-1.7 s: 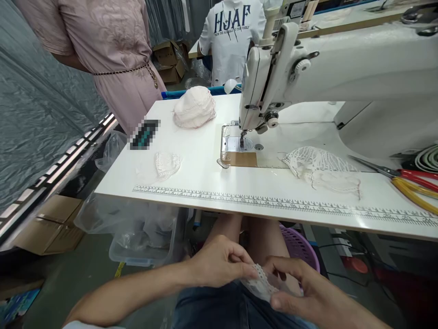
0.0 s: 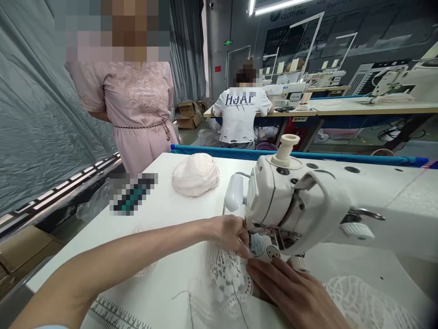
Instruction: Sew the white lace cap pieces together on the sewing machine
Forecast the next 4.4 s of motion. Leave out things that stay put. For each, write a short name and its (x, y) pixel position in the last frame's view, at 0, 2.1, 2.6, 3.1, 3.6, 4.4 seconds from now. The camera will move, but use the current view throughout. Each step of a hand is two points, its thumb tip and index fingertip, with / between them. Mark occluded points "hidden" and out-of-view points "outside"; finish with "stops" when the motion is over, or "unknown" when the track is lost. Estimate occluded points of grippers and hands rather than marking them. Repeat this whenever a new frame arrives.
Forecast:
white lace cap piece: (224, 274) (221, 229) (220, 227) (229, 227) outside hidden
left hand: (250, 258)/(246, 256) (243, 252)/(243, 262) (242, 250)/(241, 262) (237, 225)/(236, 235) (244, 320)/(233, 308) unknown
right hand: (275, 283)/(247, 268) (266, 288)/(250, 267) unknown

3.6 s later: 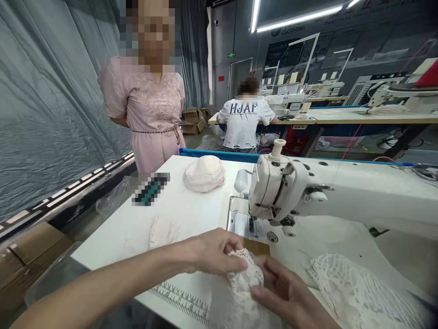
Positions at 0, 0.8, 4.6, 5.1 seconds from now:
white lace cap piece: (244, 288) outside hidden outside
white lace and mesh piece: (356, 291) (356, 291) (356, 291) (316, 312)

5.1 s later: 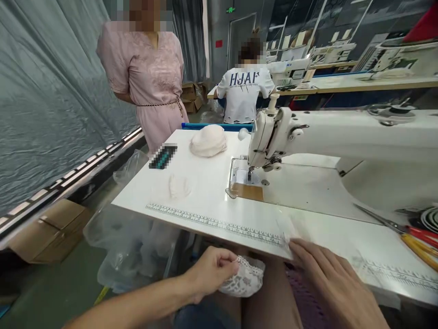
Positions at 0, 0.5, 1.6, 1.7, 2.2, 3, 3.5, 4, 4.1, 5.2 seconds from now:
white lace cap piece: (243, 277) (247, 296) (234, 304) (231, 311) (226, 305) (229, 313) (234, 326) outside stops
white lace and mesh piece: (294, 233) hidden (248, 287) (241, 295) (230, 295) (235, 306) (237, 320) (234, 328) stops
left hand: (248, 264)/(241, 272) (258, 292)/(255, 289) (240, 300)/(235, 292) (237, 305)/(232, 296) (225, 305)/(222, 294) (240, 312)/(227, 309) (239, 328)/(233, 322) outside/(222, 328) outside outside/(219, 328)

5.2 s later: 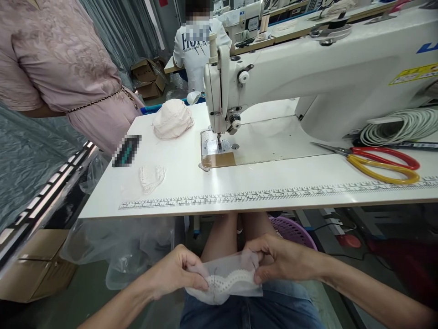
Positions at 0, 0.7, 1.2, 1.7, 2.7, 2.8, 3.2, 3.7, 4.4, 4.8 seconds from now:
white lace cap piece: (224, 282) (222, 284) (228, 277) (231, 270) (233, 271) (233, 271) (233, 271) (216, 286) (215, 267) (219, 265)
white lace and mesh piece: (233, 276) (225, 285) (233, 272) (236, 267) (238, 268) (238, 268) (238, 269) (221, 292) (220, 270) (222, 266)
left hand: (213, 290)/(212, 287) (230, 285)/(225, 279) (225, 282)/(226, 269) (229, 283)/(225, 259) (229, 273)/(228, 268) (231, 275)/(229, 267) (230, 269)/(228, 269) (229, 292)/(230, 254) (199, 260)/(205, 265) (220, 277)/(219, 268)
right hand: (257, 289)/(250, 278) (230, 286)/(241, 282) (234, 285)/(245, 283) (235, 274)/(245, 279) (237, 276)/(248, 279) stops

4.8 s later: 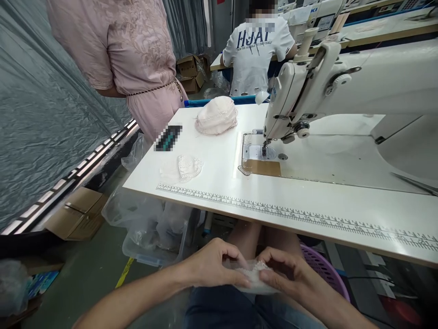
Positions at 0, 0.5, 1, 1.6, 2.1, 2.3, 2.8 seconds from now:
white lace cap piece: (253, 277) (255, 286) (255, 290) (251, 300) (259, 292) (260, 294) (258, 300)
white lace and mesh piece: (257, 279) (258, 289) (258, 292) (254, 300) (262, 293) (264, 295) (262, 302)
left hand: (254, 290)/(250, 280) (249, 277)/(252, 280) (255, 298)/(256, 290) (239, 310)/(244, 305) (259, 302)/(254, 295) (259, 304)/(253, 298) (256, 314)/(253, 297)
right hand: (258, 276)/(258, 280) (262, 277)/(265, 284) (260, 291)/(260, 289) (258, 293)/(265, 302) (255, 295)/(260, 294) (261, 305)/(264, 297) (256, 296)/(261, 303)

